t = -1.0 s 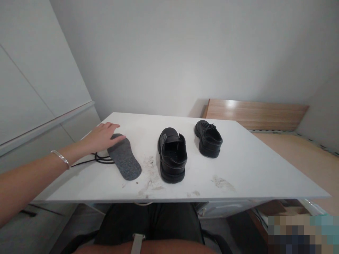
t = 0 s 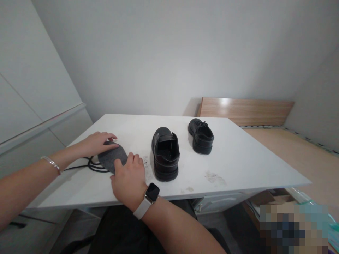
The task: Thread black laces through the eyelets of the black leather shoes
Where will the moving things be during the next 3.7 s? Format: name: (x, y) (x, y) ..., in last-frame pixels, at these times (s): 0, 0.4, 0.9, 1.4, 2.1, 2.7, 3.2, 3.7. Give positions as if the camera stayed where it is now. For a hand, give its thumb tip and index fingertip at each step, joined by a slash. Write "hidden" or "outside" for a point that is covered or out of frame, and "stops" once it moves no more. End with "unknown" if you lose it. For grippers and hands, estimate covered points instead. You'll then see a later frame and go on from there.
gray insole: (115, 159) (107, 147) (186, 134) (215, 118) (182, 148) (163, 143) (163, 145) hidden
left hand: (119, 145)/(116, 141) (111, 129)/(110, 124) (156, 130)/(161, 131) (165, 136)/(166, 138) (162, 129)/(167, 127) (161, 129)/(169, 128) stops
right hand: (112, 175)/(118, 167) (117, 172)/(118, 164) (192, 153)/(191, 145) (231, 133)/(232, 131) (192, 154)/(204, 157) (174, 145)/(178, 150) (170, 146)/(174, 148) unknown

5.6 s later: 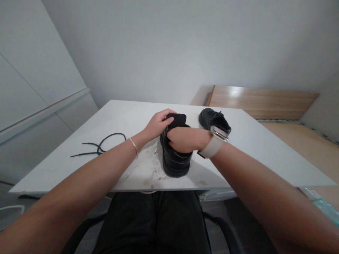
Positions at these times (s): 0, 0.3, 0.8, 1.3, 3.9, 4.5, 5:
black shoelace: (101, 146) (101, 146) (122, 154) (144, 142) (171, 102) (161, 129) (197, 136)
left hand: (176, 118)/(178, 117) (185, 137)/(185, 136) (131, 149)/(131, 137) (138, 133)/(138, 131) (2, 22)/outside (149, 113)/(149, 112) (164, 123)/(164, 126)
right hand: (171, 144)/(171, 148) (192, 139)/(191, 124) (187, 139)/(187, 126) (181, 146)/(182, 125) (315, 61)/(295, 68) (193, 115)/(192, 123) (185, 118)/(182, 120)

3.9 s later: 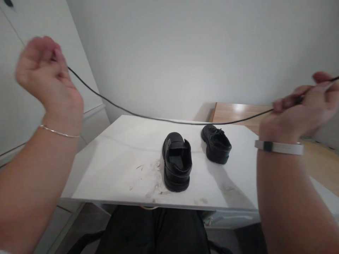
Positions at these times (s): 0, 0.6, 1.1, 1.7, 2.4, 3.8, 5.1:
black leather shoe: (177, 161) (177, 161) (177, 161) (177, 161) (177, 161) (177, 161) (172, 166)
black shoelace: (172, 121) (165, 140) (197, 148) (196, 154) stops
left hand: (62, 69)/(44, 42) (154, 129)/(154, 127) (166, 138)/(166, 140) (166, 141)/(171, 138) (164, 141)/(165, 143) (166, 144)/(169, 141) (165, 143)/(171, 144)
right hand: (290, 92)/(276, 96) (192, 131)/(192, 138) (185, 134)/(183, 135) (181, 138)/(182, 141) (184, 142)/(183, 143) (183, 143)/(179, 142) (181, 137)/(181, 148)

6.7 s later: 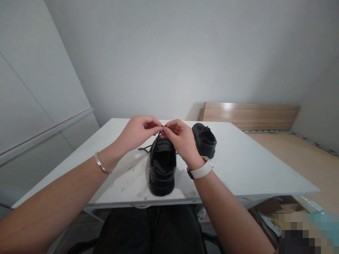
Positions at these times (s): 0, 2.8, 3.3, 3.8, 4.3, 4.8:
black shoelace: (156, 140) hidden (155, 100) (154, 121) (158, 113) (161, 140)
left hand: (165, 129)/(163, 131) (172, 153)/(172, 145) (173, 151)/(172, 144) unknown

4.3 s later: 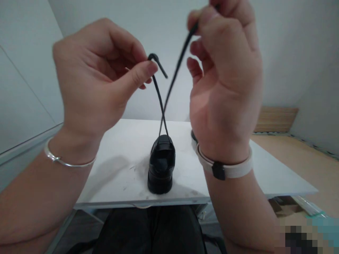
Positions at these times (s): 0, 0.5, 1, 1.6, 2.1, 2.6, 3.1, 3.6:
black shoelace: (164, 113) (163, 140) (164, 140) (165, 141) (165, 141) (167, 142) (168, 142) (164, 141)
left hand: (144, 56)/(144, 60) (100, 101)/(100, 106) (139, 126)/(140, 127) (155, 144)/(155, 146) (155, 144)/(155, 146) (155, 146)/(154, 148) (155, 144)/(158, 144) (152, 142)/(159, 140)
right hand: (220, 7)/outside (244, 121)/(250, 121) (179, 141)/(179, 140) (174, 144)/(174, 146) (174, 144)/(174, 146) (174, 145)/(173, 146) (174, 144)/(174, 146) (170, 146)/(169, 141)

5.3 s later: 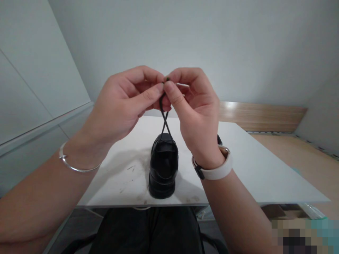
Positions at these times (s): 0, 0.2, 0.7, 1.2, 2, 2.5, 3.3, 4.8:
black shoelace: (165, 120) (162, 123) (165, 138) (167, 142) (169, 142) (169, 143) (168, 145) (167, 138)
left hand: (171, 83)/(168, 89) (168, 91)/(168, 92) (135, 99)/(133, 102) (125, 120)/(125, 119) (157, 145)/(159, 147) (159, 144)/(162, 146) (163, 143)/(164, 147) (156, 114)/(153, 115)

